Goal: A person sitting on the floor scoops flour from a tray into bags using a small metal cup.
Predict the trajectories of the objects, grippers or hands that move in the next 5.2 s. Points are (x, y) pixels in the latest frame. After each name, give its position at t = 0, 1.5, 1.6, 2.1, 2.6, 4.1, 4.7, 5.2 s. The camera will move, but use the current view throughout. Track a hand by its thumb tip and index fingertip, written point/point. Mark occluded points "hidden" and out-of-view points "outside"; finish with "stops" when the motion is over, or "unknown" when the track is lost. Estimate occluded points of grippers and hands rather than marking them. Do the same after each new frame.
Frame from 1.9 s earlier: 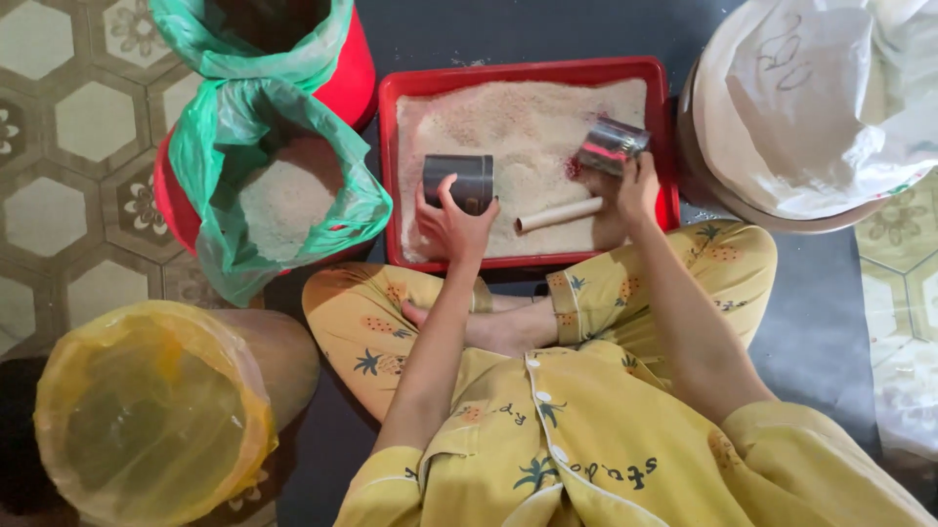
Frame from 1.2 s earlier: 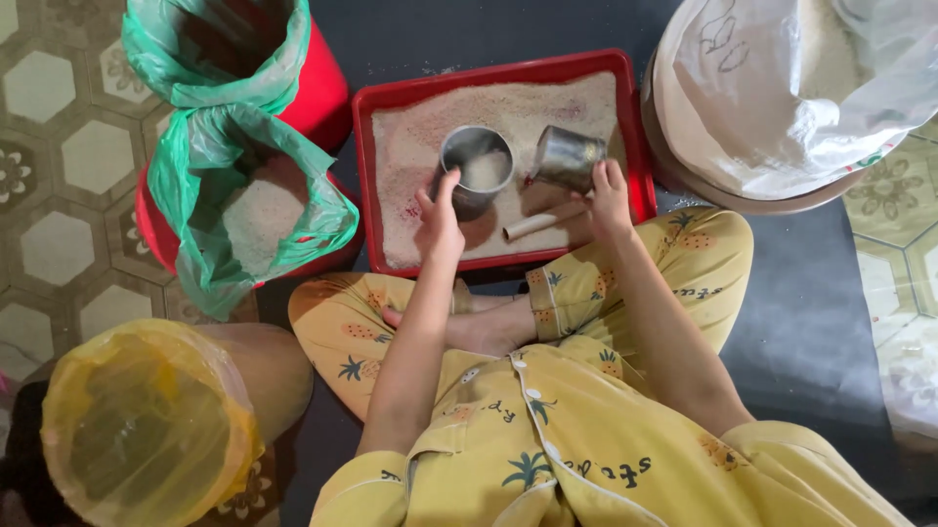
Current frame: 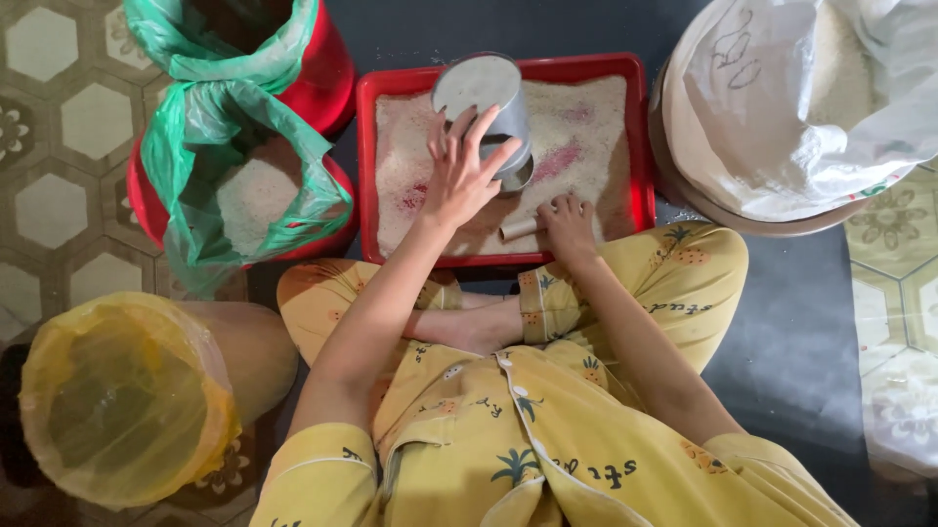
large dark gray metal canister: (482, 111) (418, 204) (418, 206) (420, 202) (424, 199) (428, 168) (484, 182) (422, 159)
small shiny metal cup: (514, 171) (506, 173) (499, 173) (523, 156) (284, 94) (567, 142) (555, 174) (504, 160)
left hand: (493, 168)/(514, 138) (457, 228)/(411, 198) (457, 229)/(411, 199) (458, 224)/(412, 194) (457, 221)/(415, 193) (468, 183)/(423, 158) (476, 178)/(448, 176) (408, 160)/(378, 163)
right hand: (542, 229)/(544, 215) (493, 206)/(532, 145) (482, 203)/(524, 144) (506, 165)/(556, 134) (330, 121)/(218, 49) (576, 143)/(585, 156) (579, 169)/(571, 184) (500, 189)/(513, 179)

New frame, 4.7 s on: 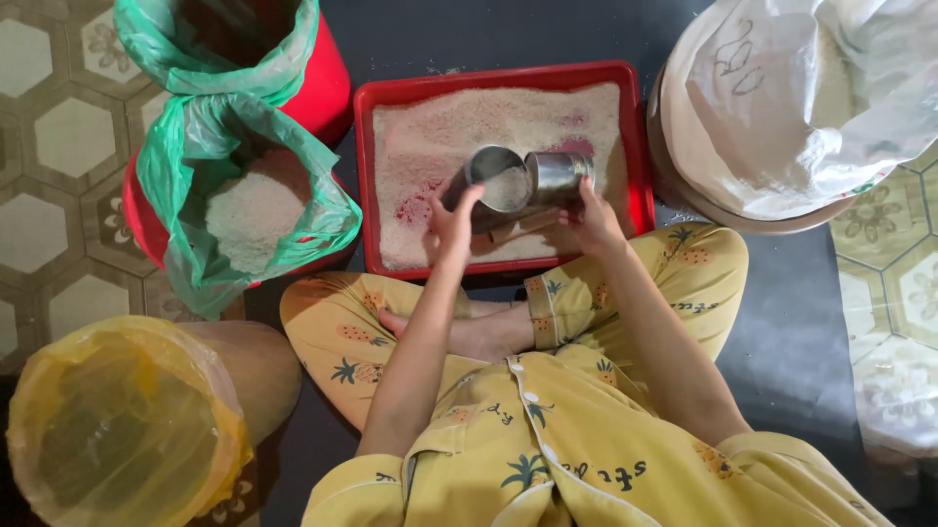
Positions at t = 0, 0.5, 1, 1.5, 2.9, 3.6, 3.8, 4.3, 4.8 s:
large dark gray metal canister: (491, 186) (432, 164) (503, 103) (492, 103) (421, 216) stops
small shiny metal cup: (558, 177) (508, 164) (517, 169) (517, 169) (517, 169) (546, 179) (469, 141) (296, 96) (228, 60)
left hand: (483, 182)/(453, 180) (420, 164)/(386, 168) (524, 156)/(509, 86) (507, 157)/(534, 127) (442, 220)/(413, 201) (443, 214)/(413, 195) stops
right hand: (584, 172)/(573, 187) (504, 193)/(517, 183) (544, 215)/(547, 207) (534, 223)/(537, 210) (511, 212)/(533, 151) (532, 195)/(571, 200) (452, 177)/(499, 156) (338, 150)/(241, 128) (218, 114)/(178, 104)

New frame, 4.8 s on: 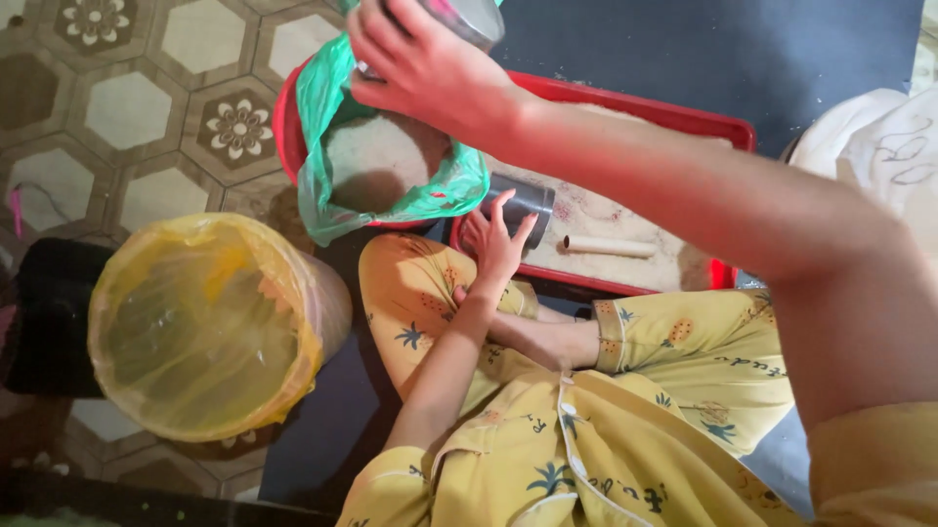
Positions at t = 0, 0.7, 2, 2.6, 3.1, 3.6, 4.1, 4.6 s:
large dark gray metal canister: (517, 209) (519, 211) (580, 167) (592, 153) (625, 112) (531, 188) (530, 209) (528, 207)
small shiny metal cup: (447, 23) (643, 146) (643, 221) (598, 195) stops
short cream-colored tube: (608, 247) (608, 247) (608, 247) (608, 247) (604, 245) (633, 217) (609, 200) (623, 250)
left hand: (535, 219)/(510, 191) (552, 236)/(513, 194) (597, 183)/(541, 155) (615, 196)/(591, 135) (622, 172)/(655, 128) (561, 214)/(520, 176) (559, 244)/(528, 199) (559, 240)/(525, 195)
right hand: (402, 69)/(374, 51) (654, 150)/(657, 156) (661, 230)/(656, 243) (608, 240)/(628, 216) (612, 255)/(617, 241) (640, 238)/(653, 221) (616, 209)/(619, 198) (580, 225)/(624, 160)

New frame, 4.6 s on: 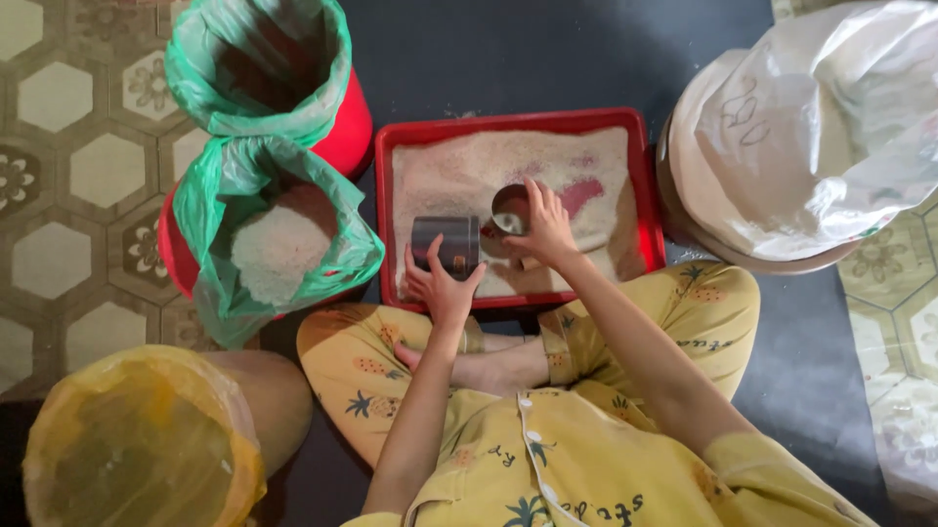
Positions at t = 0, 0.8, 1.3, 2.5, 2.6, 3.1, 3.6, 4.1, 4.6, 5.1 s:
large dark gray metal canister: (446, 244) (450, 247) (455, 247) (448, 244) (456, 238) (485, 211) (447, 182) (494, 162) (465, 178) (440, 246)
small shiny metal cup: (511, 212) (343, 156) (329, 151) (552, 190) (543, 209) (570, 196) (514, 197) (523, 206) stops
short cream-colored tube: (535, 261) (535, 261) (535, 261) (535, 261) (535, 261) (535, 261) (535, 261) (535, 261) (553, 244) (515, 197)
left hand: (486, 267)/(439, 234) (488, 269)/(445, 238) (492, 269)/(448, 237) (489, 271)/(444, 241) (496, 264)/(451, 231) (477, 212)/(446, 212) (458, 192)/(404, 179) (515, 206)/(525, 157) (493, 216)/(468, 170) (474, 272)/(431, 238)
right hand: (504, 246)/(526, 176) (354, 198)/(318, 114) (315, 187)/(258, 194) (544, 198)/(561, 198) (536, 216)/(554, 215) (588, 192)/(570, 214) (512, 223)/(516, 208) (549, 256)/(555, 245) (551, 252)/(552, 236) (519, 208)/(516, 190)

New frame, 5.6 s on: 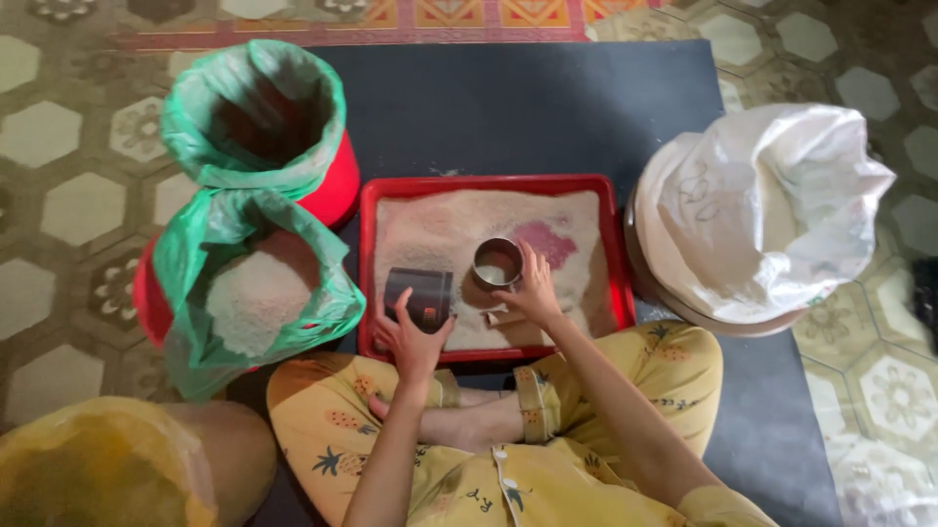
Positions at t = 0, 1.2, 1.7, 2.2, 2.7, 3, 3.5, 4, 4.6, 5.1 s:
large dark gray metal canister: (419, 297) (425, 291) (423, 291) (411, 294) (413, 296) (421, 293) (427, 296) (449, 260) (443, 234) (447, 229)
small shiny metal cup: (497, 266) (238, 180) (311, 155) (574, 209) (492, 232) (481, 198) (510, 248) (531, 275) (550, 230) (500, 269)
left hand: (454, 322)/(410, 288) (457, 315)/(416, 283) (456, 315)/(414, 284) (450, 319)/(404, 287) (450, 320)/(405, 288) (456, 319)/(412, 286) (459, 324)/(419, 286) (487, 276)/(439, 249) (435, 233)/(398, 232) (485, 260)/(440, 215)
right hand: (488, 299)/(519, 240) (252, 222)/(196, 196) (324, 190)/(259, 167) (574, 216)/(583, 219) (500, 249)/(504, 243) (486, 197)/(489, 175) (525, 254)/(526, 249) (545, 275)/(542, 283) (540, 243)/(553, 242) (522, 302)/(526, 276)

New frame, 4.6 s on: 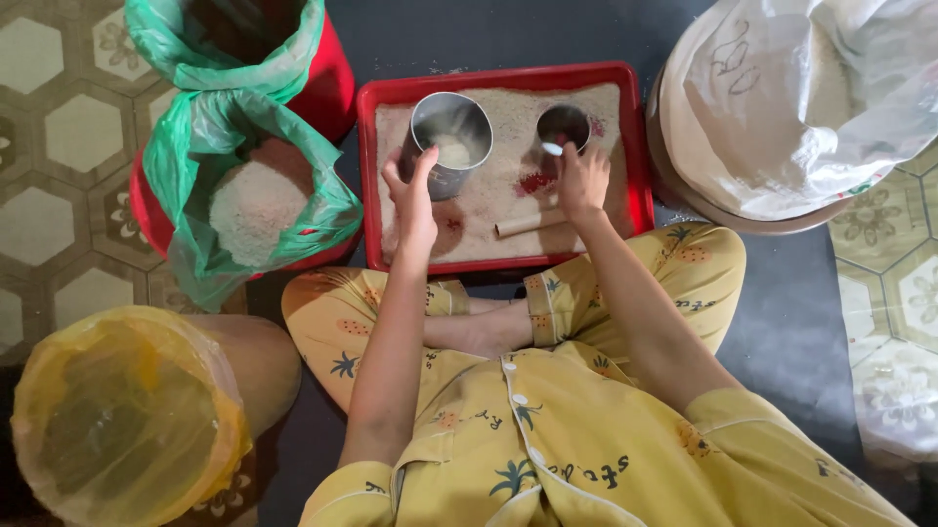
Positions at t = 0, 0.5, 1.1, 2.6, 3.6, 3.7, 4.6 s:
large dark gray metal canister: (446, 143) (446, 134) (473, 129) (426, 217) stops
small shiny metal cup: (561, 136) (504, 179) (504, 179) (504, 179) (299, 121) (294, 126) (391, 97)
left hand: (434, 141)/(399, 144) (487, 169)/(436, 117) (483, 181)/(510, 143) (463, 242)/(416, 204) (462, 234)/(414, 198) stops
right hand: (555, 158)/(569, 156) (534, 222)/(539, 193) (539, 231)/(534, 216) (516, 203)/(530, 179) (337, 158)/(270, 70) (325, 153)/(238, 86) (390, 143)/(412, 96)

